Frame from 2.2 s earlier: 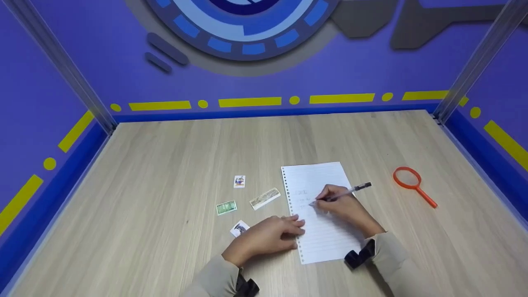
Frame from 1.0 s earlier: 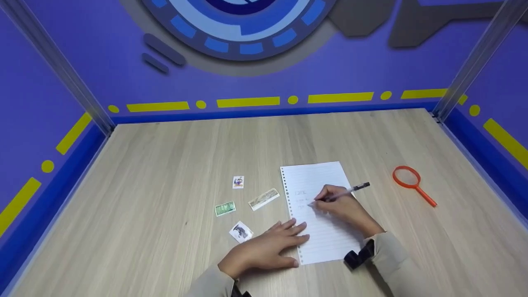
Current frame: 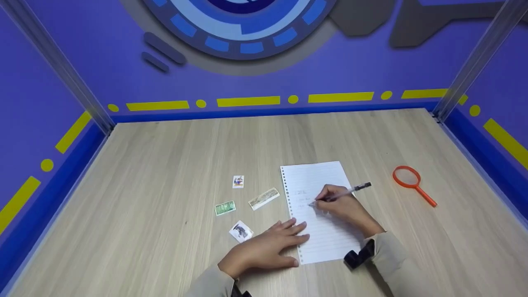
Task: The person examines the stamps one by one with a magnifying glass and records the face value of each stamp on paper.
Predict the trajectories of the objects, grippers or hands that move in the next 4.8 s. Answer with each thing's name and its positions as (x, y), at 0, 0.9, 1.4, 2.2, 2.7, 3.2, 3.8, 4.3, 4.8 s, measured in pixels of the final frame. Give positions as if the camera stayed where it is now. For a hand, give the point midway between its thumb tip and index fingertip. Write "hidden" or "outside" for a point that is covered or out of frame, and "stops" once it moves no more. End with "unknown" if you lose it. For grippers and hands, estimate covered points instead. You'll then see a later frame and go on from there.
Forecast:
clear pen with black cap: (340, 194) (342, 192) (342, 190) (349, 189) (362, 185) (377, 181) (390, 180) (392, 181) (394, 187)
right hand: (319, 206) (318, 204) (320, 201) (327, 197) (338, 193) (353, 188) (366, 185) (370, 186) (372, 189)

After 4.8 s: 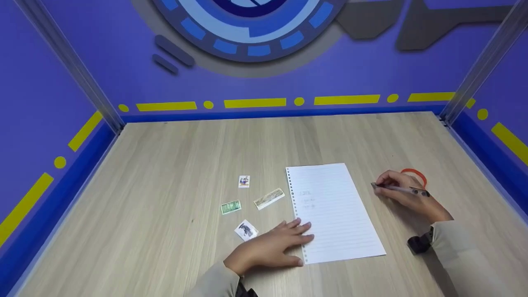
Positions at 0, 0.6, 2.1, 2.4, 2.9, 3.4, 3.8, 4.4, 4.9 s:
clear pen with black cap: (399, 189) (397, 199) (386, 210) stops
right hand: (377, 191) (380, 194) (382, 194) (384, 192) (397, 184) (417, 181) (424, 185) (421, 195) (418, 196)

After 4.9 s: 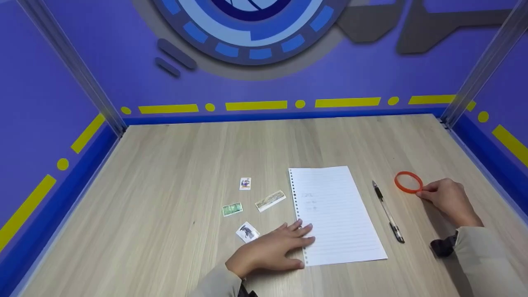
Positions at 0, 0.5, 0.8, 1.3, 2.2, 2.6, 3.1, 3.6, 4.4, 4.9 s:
orange magnifying glass: (418, 190) (418, 189) (417, 188) (415, 187) (410, 177) (399, 173) (379, 169) (356, 169) (316, 170) (291, 177)
right hand: (420, 198) (419, 197) (418, 196) (418, 195) (412, 186) (402, 181) (382, 176) (359, 175) (319, 176) (294, 182)

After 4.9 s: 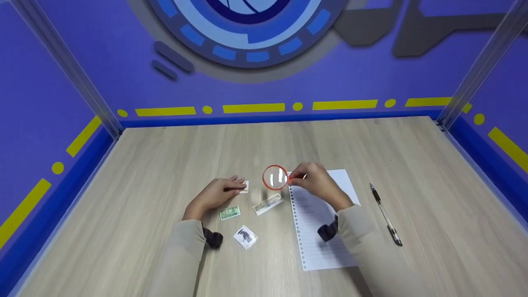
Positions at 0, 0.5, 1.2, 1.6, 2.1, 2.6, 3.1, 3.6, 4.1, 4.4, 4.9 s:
orange magnifying glass: (289, 180) (269, 185) (261, 195) (261, 195) (261, 194) (262, 193) (265, 189) (277, 178) (293, 169) (304, 165) (330, 158)
right hand: (291, 185) (272, 190) (264, 198) (264, 199) (265, 199) (265, 197) (269, 193) (280, 184) (296, 176) (307, 172) (332, 166)

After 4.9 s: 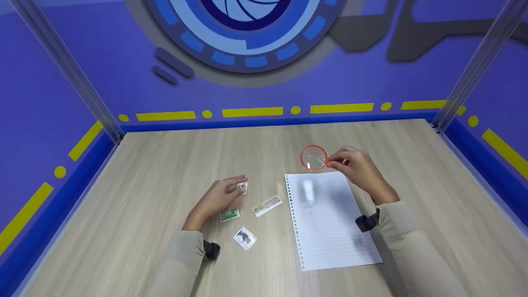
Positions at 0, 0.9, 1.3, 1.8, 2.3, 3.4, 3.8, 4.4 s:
orange magnifying glass: (327, 160) (370, 163) (390, 166) (412, 174) (425, 183) (423, 191) stops
left hand: (250, 188) (285, 205) (295, 216) (303, 231) (303, 238) (303, 246) unknown
right hand: (329, 167) (373, 170) (392, 174) (414, 182) (426, 190) (425, 199) (425, 192) (400, 188)

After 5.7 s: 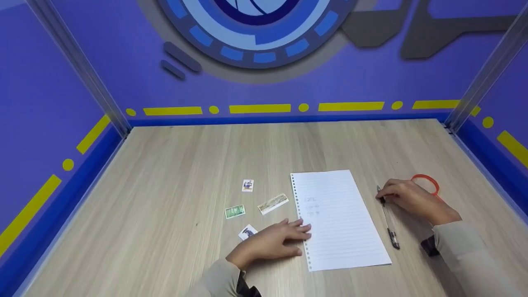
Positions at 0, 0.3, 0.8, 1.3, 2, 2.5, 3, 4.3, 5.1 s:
clear pen with black cap: (387, 218) (383, 218) (375, 213) (363, 204) (358, 175) (365, 180) (356, 186) (342, 206) (342, 207)
right hand: (383, 201) (384, 203) (386, 206) (378, 205) (362, 199) (350, 198) (336, 200) (322, 219) (323, 219)

